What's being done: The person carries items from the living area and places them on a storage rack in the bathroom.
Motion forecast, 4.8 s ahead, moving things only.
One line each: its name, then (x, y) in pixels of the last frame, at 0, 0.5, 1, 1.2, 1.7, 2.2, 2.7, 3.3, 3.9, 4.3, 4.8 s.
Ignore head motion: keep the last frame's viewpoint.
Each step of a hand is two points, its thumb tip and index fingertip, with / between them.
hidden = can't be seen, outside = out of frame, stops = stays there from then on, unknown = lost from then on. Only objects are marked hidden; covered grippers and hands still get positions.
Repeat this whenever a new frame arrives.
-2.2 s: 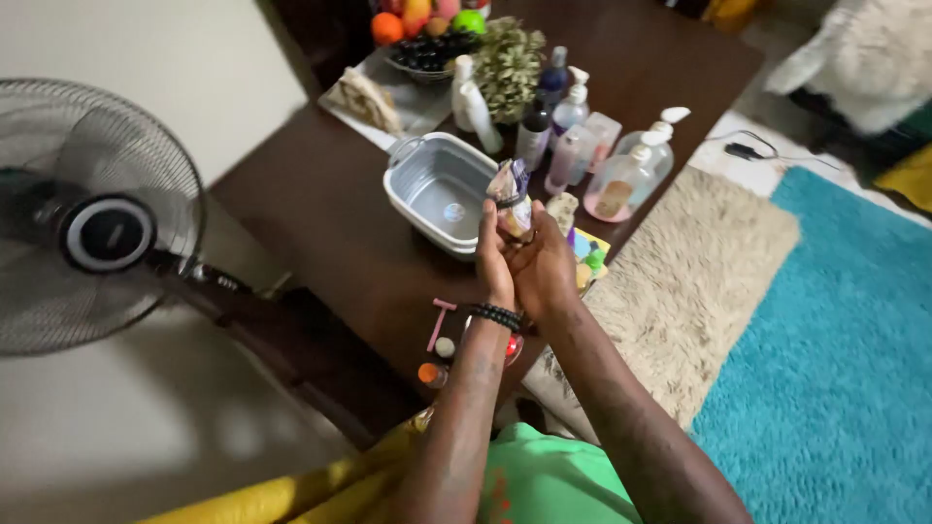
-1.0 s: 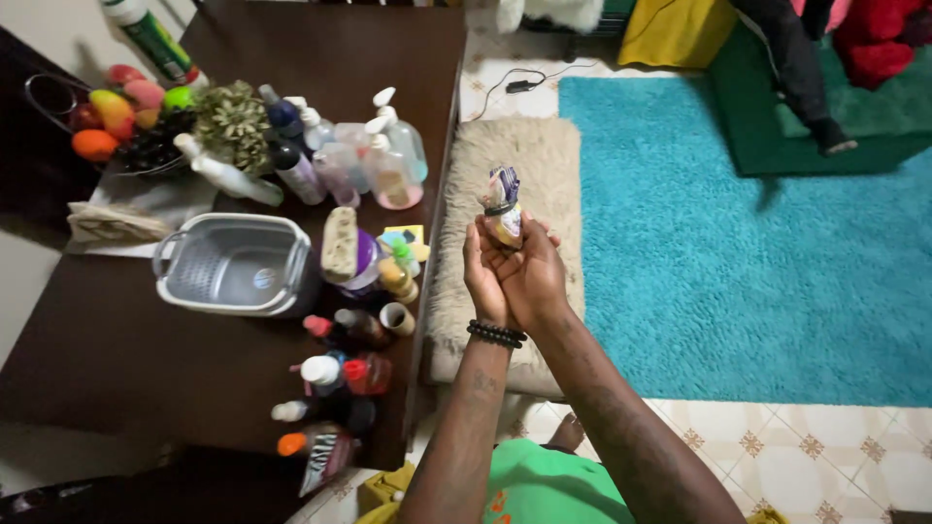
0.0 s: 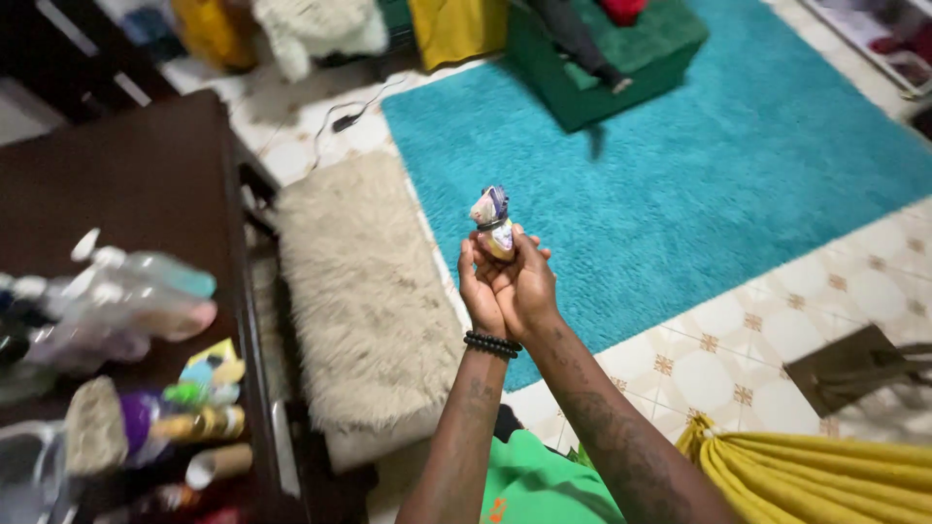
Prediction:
small purple and white packet tied with a black band: (494, 223) (547, 173) (562, 84) (563, 73) (553, 57) outside outside outside outside outside outside
left hand: (461, 245)/(500, 226) (514, 186)/(559, 174) (530, 104)/(571, 98) (532, 89)/(567, 79) (530, 86)/(556, 79) (545, 20)/(565, 9) (523, 15)/(540, 2) outside outside outside outside
right hand: (522, 231)/(495, 228) (573, 183)/(548, 179) (585, 94)/(565, 88) (587, 82)/(568, 76) (576, 49)/(557, 46) outside outside outside outside outside outside

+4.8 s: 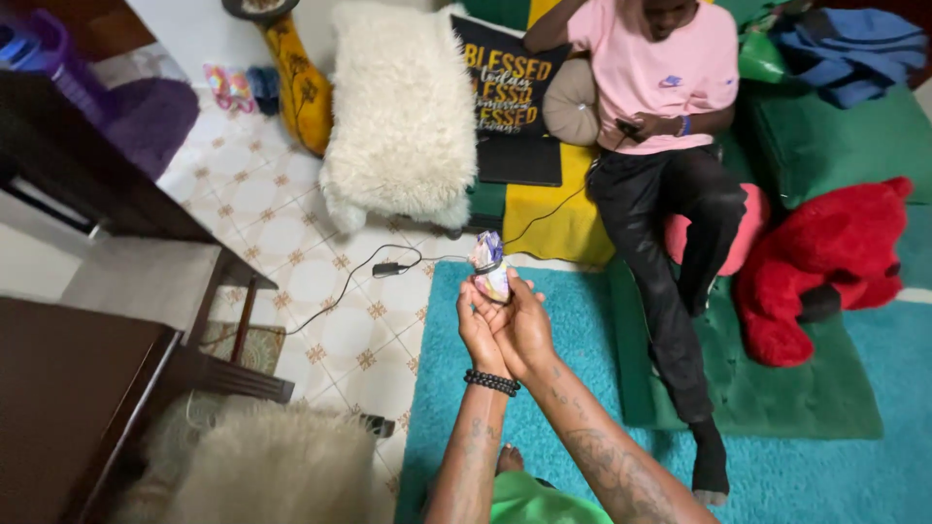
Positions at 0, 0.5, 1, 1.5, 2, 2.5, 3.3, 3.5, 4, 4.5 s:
small purple and white packet tied with a black band: (489, 266) (474, 228) (412, 148) (371, 116) (333, 90) (317, 56) (255, 50) (210, 41) (116, 37) (73, 30)
left hand: (462, 291)/(487, 266) (449, 251)/(473, 229) (388, 169)/(414, 149) (349, 136)/(373, 119) (316, 111)/(336, 96) (303, 77)/(323, 60) (247, 72)/(262, 55) (202, 63)/(219, 44) (105, 60)/(120, 51) (68, 56)/(80, 46)
right hand: (514, 273)/(494, 272) (498, 231)/(480, 232) (432, 148)/(417, 150) (389, 115)/(375, 116) (350, 84)/(333, 91) (335, 50)/(319, 60) (274, 43)/(262, 53) (228, 34)/(220, 44) (130, 26)/(119, 36) (83, 15)/(78, 28)

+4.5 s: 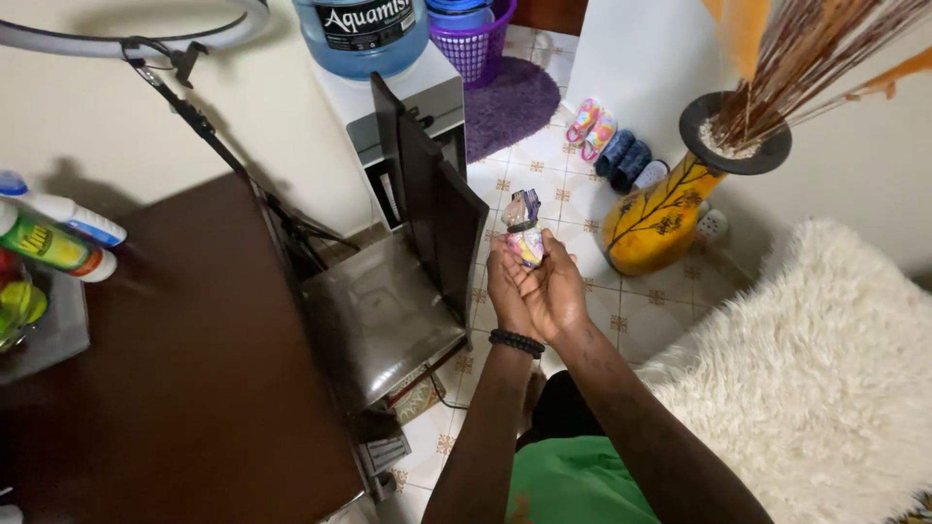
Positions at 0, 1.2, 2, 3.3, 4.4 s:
small purple and white packet tied with a black band: (523, 227) (602, 76) outside outside outside
left hand: (492, 244)/(513, 232) (578, 92)/(595, 86) outside outside outside
right hand: (548, 233)/(529, 234) (624, 78)/(606, 81) outside outside outside

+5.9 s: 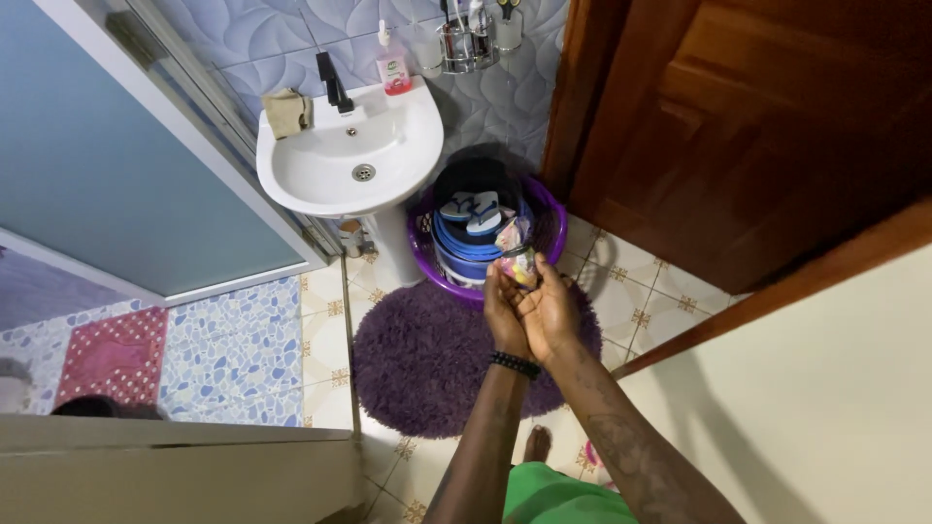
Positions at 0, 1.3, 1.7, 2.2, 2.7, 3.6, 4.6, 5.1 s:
small purple and white packet tied with a black band: (517, 252) (381, 153) (319, 154) (268, 149) (223, 130) (133, 153) outside outside
left hand: (488, 270)/(511, 258) (360, 174)/(378, 159) (301, 176)/(319, 162) (255, 171)/(276, 154) (213, 149)/(228, 133) (132, 178)/(139, 163) (5, 240)/(7, 229) outside
right hand: (543, 258)/(518, 256) (402, 151)/(383, 158) (337, 150)/(326, 157) (287, 142)/(275, 156) (238, 118)/(232, 137) (147, 138)/(140, 155) outside outside

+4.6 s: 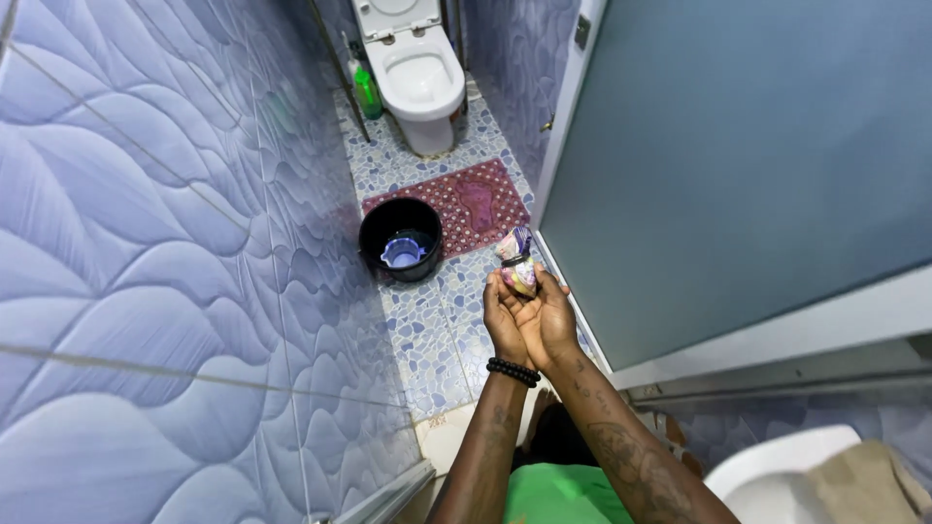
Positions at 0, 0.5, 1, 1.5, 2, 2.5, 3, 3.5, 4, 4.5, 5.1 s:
small purple and white packet tied with a black band: (517, 262) (532, 166) (542, 132) (478, 72) (433, 23) outside outside outside outside outside outside
left hand: (486, 283)/(502, 270) (508, 188)/(524, 174) (519, 151)/(536, 140) (456, 89)/(471, 79) (412, 41)/(427, 32) (404, 8)/outside outside outside outside outside outside
right hand: (541, 267)/(525, 268) (558, 165)/(537, 167) (567, 133)/(551, 137) (498, 69)/(480, 74) (452, 19)/(441, 22) outside outside outside outside outside outside

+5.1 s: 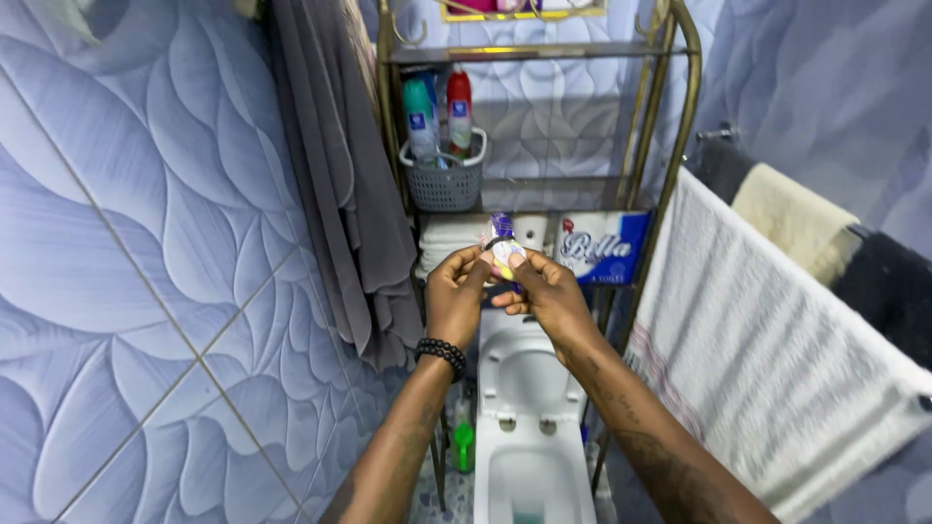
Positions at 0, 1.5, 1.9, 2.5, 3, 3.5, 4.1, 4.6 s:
small purple and white packet tied with a black band: (504, 247) (456, 136) (452, 148) hidden hidden hidden hidden hidden
left hand: (488, 258)/(488, 249) (454, 147)/(448, 139) (452, 153)/(449, 149) (456, 170)/(448, 169) (453, 158)/(458, 157) (477, 155)/(472, 158) (483, 194)/(483, 191) (465, 244)/(466, 239)
right hand: (516, 256)/(498, 257) (465, 139)/(465, 139) (458, 143)/(462, 148) (459, 154)/(460, 161) (470, 150)/(468, 155) (483, 153)/(480, 156) (496, 191)/(496, 190) (480, 241)/(478, 238)

